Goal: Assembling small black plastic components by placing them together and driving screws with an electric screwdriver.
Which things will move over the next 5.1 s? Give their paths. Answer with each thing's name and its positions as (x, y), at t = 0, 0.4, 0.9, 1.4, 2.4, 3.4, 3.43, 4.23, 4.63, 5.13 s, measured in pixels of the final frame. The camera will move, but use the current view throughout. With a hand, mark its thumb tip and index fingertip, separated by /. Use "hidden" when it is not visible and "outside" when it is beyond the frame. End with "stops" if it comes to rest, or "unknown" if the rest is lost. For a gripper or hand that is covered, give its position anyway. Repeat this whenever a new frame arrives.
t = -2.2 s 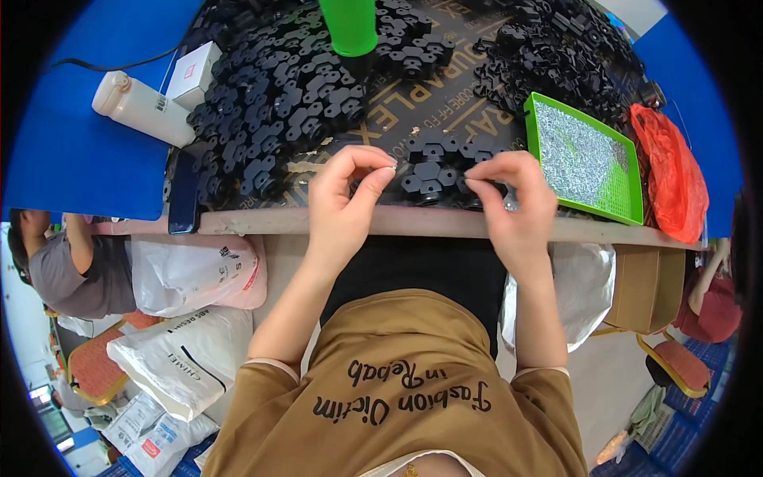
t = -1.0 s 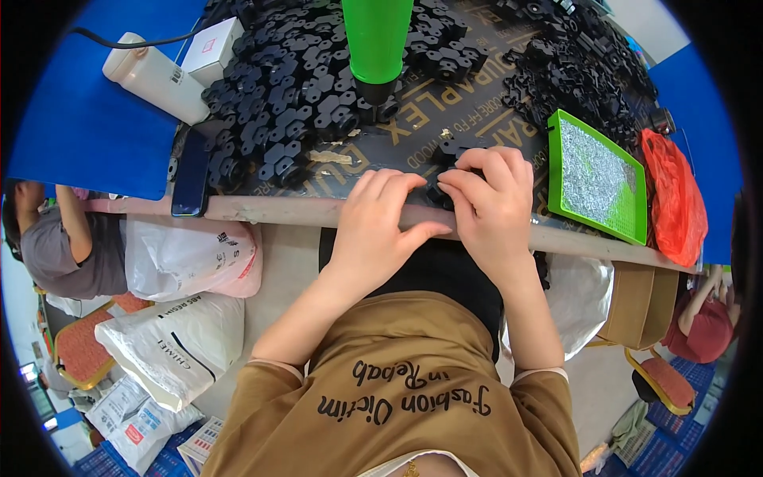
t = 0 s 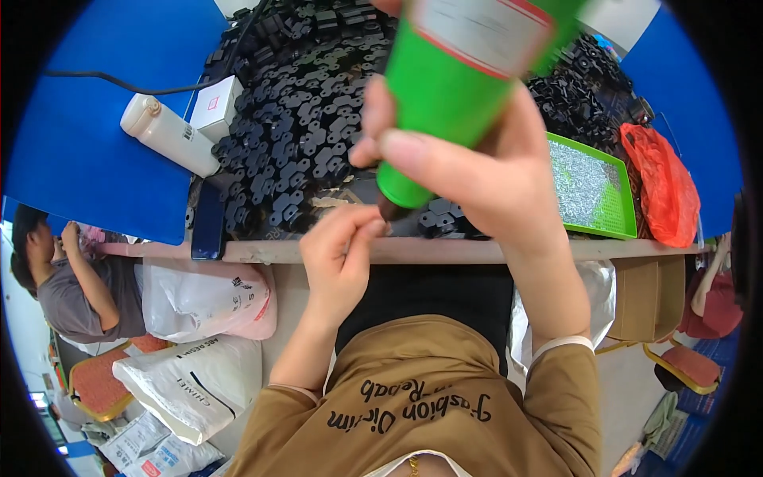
green electric screwdriver: (459, 78) (638, 236) (626, 284) (632, 172) (484, 71) (475, 82) (496, 76) (528, 92) (526, 91) (576, 100)
left hand: (382, 228)/(384, 218) (459, 296)/(461, 293) (454, 313)/(456, 315) (405, 202)/(415, 195) (436, 202)/(449, 175) (436, 198)/(451, 168) (435, 197)/(453, 166) (433, 199)/(451, 163) (435, 199)/(453, 163) (421, 187)/(433, 147)
right hand: (390, 143)/(380, 28) (629, 276)/(632, 137) (652, 332)/(671, 217) (640, 167)/(618, 81) (494, 96)/(418, 75) (524, 47)/(432, 43) (540, 38)/(451, 19) (573, 101)/(472, 81) (565, 100)/(468, 86) (666, 148)/(515, 60)

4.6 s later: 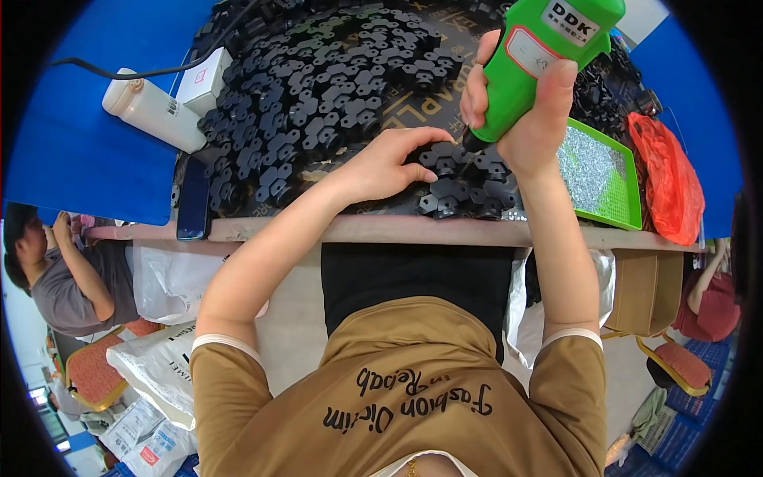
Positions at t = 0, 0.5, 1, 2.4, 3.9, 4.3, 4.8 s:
green electric screwdriver: (534, 64) (590, 77) (524, 95) (595, 112) (566, 99) (657, 145) (600, 130)
black plastic component: (445, 198) (445, 198) (434, 200) (441, 194) (442, 193) (418, 166) (408, 163)
left hand: (432, 175)/(451, 139) (417, 163)/(430, 120) (444, 222)/(426, 183) (445, 215)/(429, 174) (445, 215)/(429, 176) (444, 202)/(416, 149) (486, 222)/(476, 184)
right hand: (581, 73)/(471, 55) (689, 139)/(524, 29) (611, 168)/(422, 77) (663, 170)/(515, 74) (639, 138)/(480, 71) (716, 253)/(610, 85) (643, 200)/(512, 98)

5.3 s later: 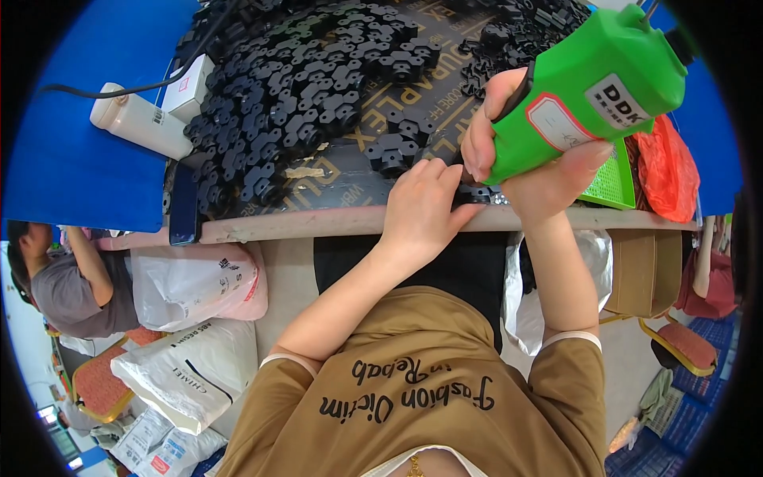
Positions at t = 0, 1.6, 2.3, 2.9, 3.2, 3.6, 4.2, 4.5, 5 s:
green electric screwdriver: (572, 105) (617, 123) (689, 156) (686, 151) (653, 138) (602, 111) (565, 86) (569, 91) (641, 119)
black plastic component: (480, 149) (480, 149) (480, 149) (482, 176) (482, 188) (473, 187) (474, 189) (475, 189) (480, 186)
black plastic component: (476, 191) (475, 186) (479, 98) (468, 110) (463, 115) stops
left hand: (471, 207)/(457, 179) (472, 208)/(456, 170) (477, 126)/(467, 84) (488, 177)/(482, 146) (484, 203)/(483, 158) (478, 208)/(475, 168) (480, 208)/(474, 178) (480, 208)/(476, 180) (478, 205)/(474, 166)
right hand: (612, 153)/(472, 94) (664, 163)/(541, 93) unknown

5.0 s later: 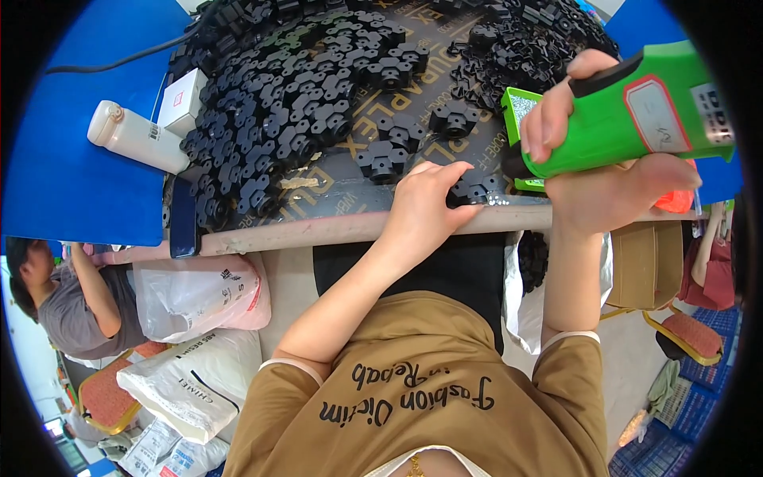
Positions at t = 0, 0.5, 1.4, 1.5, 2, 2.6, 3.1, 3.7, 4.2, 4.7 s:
green electric screwdriver: (626, 113) (619, 122) (597, 109) (593, 100) (653, 124) (609, 202) (390, 1) (305, 58) stops
black plastic component: (383, 161) (383, 161) (383, 161) (383, 161) (383, 161) (383, 161) (386, 161) (416, 220) (444, 231) (542, 258)
black plastic component: (472, 188) (470, 188) (470, 186) (471, 186) (481, 168) (475, 158) stops
left hand: (472, 207)/(466, 169) (472, 208)/(467, 165) (473, 207)/(463, 168) (473, 206)/(464, 167) (489, 198)/(480, 144) (462, 287)/(453, 286) (397, 181)/(376, 130) (425, 251)/(415, 178) (458, 267)/(441, 199) (460, 182)/(474, 116)
right hand: (701, 210)/(566, 57) (676, 184)/(552, 79) (647, 149)/(524, 85) (647, 143)/(528, 69) (711, 197)/(587, 72) (689, 246)/(566, 151) outside (440, 241)/(450, 191) (461, 234)/(466, 208) (546, 243)/(551, 215)

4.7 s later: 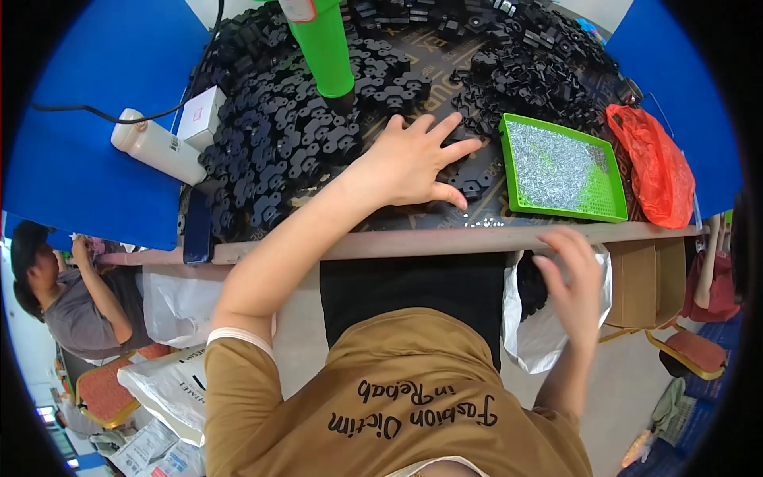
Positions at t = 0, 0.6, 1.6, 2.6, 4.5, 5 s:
black plastic component: (535, 275) (594, 293) hidden hidden hidden hidden
left hand: (459, 204)/(473, 141) (456, 169)/(460, 142) (406, 155)/(404, 120) (386, 177)/(402, 145) (431, 195)/(431, 168) (431, 190)/(434, 164)
right hand: (540, 261)/(545, 235) (603, 307)/(615, 269) (440, 130)/(430, 88) (451, 236)/(451, 188) (452, 230)/(453, 195) (446, 235)/(442, 165)

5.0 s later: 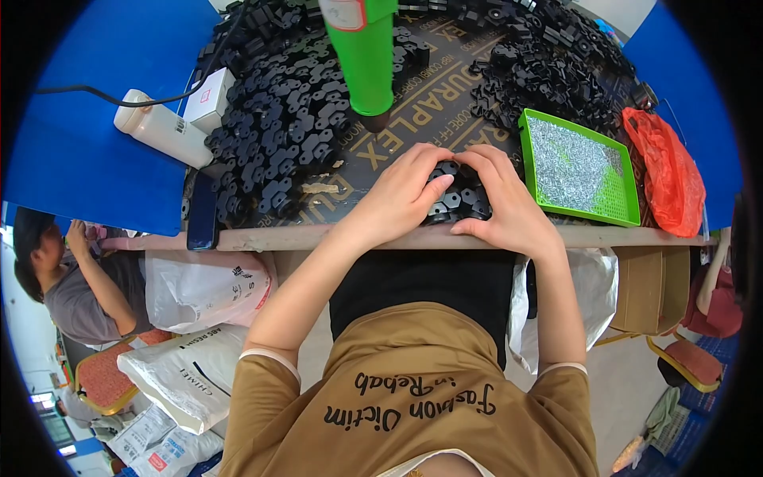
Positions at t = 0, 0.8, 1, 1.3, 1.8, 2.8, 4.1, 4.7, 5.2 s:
black plastic component: (471, 204) (474, 205) (478, 205) (488, 204) stops
black plastic component: (467, 176) (484, 171) stops
left hand: (447, 182)/(450, 155) (438, 193)/(443, 155) (439, 196)/(442, 155) (480, 188)/(489, 169) (539, 157)/(538, 150) (535, 158)/(537, 156) (549, 164)/(549, 161) (546, 147)/(544, 142) (452, 151)/(451, 146)
right hand: (459, 228)/(460, 156) (492, 223)/(488, 196) (494, 224)/(492, 196) (551, 179)/(552, 162) (550, 159)/(549, 150) (564, 159)/(559, 150) (562, 164)/(560, 149) (565, 161)/(563, 156) (565, 159)/(567, 151)

